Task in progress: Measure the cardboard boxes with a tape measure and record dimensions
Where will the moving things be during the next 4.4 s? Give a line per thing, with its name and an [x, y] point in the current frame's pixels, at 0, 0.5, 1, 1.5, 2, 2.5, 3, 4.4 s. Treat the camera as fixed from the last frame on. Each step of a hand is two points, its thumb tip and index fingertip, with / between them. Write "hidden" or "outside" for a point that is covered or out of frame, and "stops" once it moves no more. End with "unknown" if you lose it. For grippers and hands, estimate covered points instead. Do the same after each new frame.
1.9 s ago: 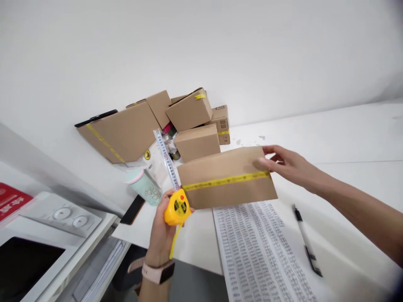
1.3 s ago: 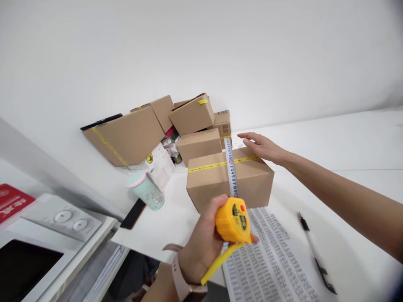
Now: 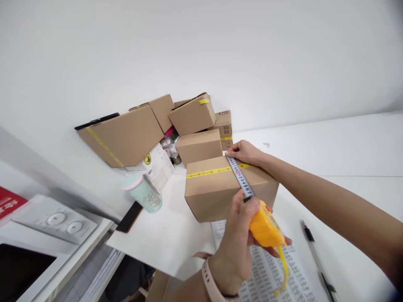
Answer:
yellow tape measure: [266, 226] [267, 227] [263, 225] [268, 232] outside [243, 241] [242, 214] [239, 210]
black and clear pen: [319, 261] [319, 261] [319, 261] [319, 261] [319, 261] [322, 265] [354, 278] [350, 245]
left hand: [256, 196]/[256, 192] [278, 214]/[250, 191] [265, 207]/[253, 192] [283, 226]/[263, 203] outside/[264, 248] [246, 249]/[249, 220] [243, 224]/[252, 208] [286, 248]/[290, 238]
right hand: [223, 155]/[230, 159] [224, 155]/[232, 160] [224, 155]/[231, 160] [229, 147]/[233, 149] [309, 269]/[301, 266] [308, 243]/[309, 237] [337, 252]/[325, 244] [299, 231]/[310, 242]

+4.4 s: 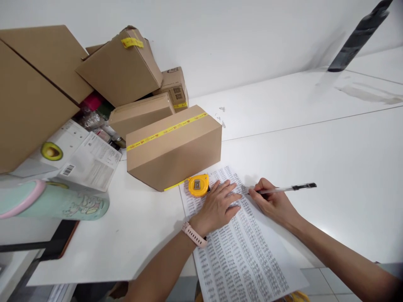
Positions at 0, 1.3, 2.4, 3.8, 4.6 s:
black and clear pen: [283, 190] [281, 187] [284, 187] [285, 186] [274, 203]
left hand: [240, 207]/[242, 198] [239, 207]/[242, 198] [239, 207]/[243, 198] [239, 207]/[244, 198] [232, 197]/[237, 195]
right hand: [249, 190]/[257, 196] [249, 189]/[257, 196] [250, 187]/[259, 195] [252, 188]/[260, 195] [261, 185]/[254, 182]

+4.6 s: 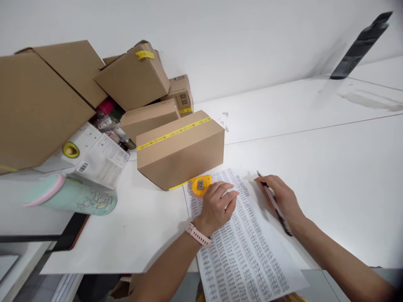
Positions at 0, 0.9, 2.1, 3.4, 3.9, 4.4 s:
cardboard box with yellow tape stripe: [181, 151] [181, 151] [207, 197] [204, 202] stops
yellow tape measure: [201, 185] [184, 202] [160, 272] [92, 227] [94, 229] [99, 220]
black and clear pen: [275, 204] [266, 209] stops
left hand: [234, 197]/[239, 195] [190, 202]/[173, 186] outside/[164, 244] [103, 232]/[114, 217] [97, 239]/[111, 225] [102, 223]/[118, 214]
right hand: [263, 187]/[256, 183] [271, 183]/[262, 172] [245, 237]/[228, 227] [230, 152]/[233, 163] [227, 155]/[229, 167] [226, 155]/[226, 165]

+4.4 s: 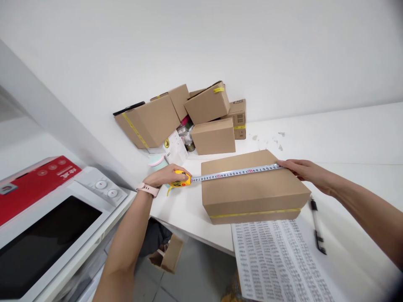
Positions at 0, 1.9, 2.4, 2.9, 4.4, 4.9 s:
yellow tape measure: [182, 179] hidden hidden hidden [260, 188] [271, 200]
right hand: [277, 160]/[276, 171] [235, 155]/[245, 155] [235, 155]/[245, 155] [304, 147]/[301, 157] [252, 132]/[244, 126] [250, 137]/[241, 135]

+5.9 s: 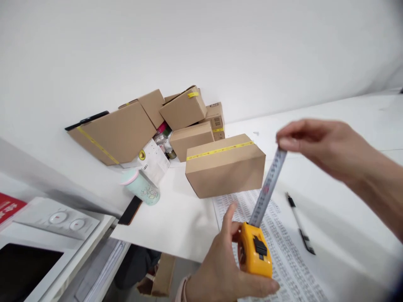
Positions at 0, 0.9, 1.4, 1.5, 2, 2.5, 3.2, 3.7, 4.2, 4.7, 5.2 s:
cardboard box with yellow tape stripe: [225, 166] [225, 166] [224, 169] [227, 171] [225, 174] stops
yellow tape measure: [254, 252] [166, 160] [169, 184] [177, 192] [200, 166] [209, 166] stops
black and clear pen: [300, 223] [300, 223] [300, 223] [300, 223] [299, 222] [316, 218] [300, 199] [315, 209] [311, 213] stops
left hand: [284, 299]/[236, 204] [159, 153]/[170, 150] [161, 179]/[170, 174] [168, 185]/[176, 181] [211, 172]/[202, 153] [219, 173]/[216, 155] [265, 228]/[272, 222] [268, 236]/[276, 221] stops
right hand: [273, 144]/[276, 139] [272, 146]/[261, 153] [261, 174]/[254, 155] [262, 182]/[255, 162] [283, 202]/[298, 207] [316, 214]/[306, 206] [277, 203]/[279, 212] [278, 209]/[282, 212] [276, 211]/[284, 219] stops

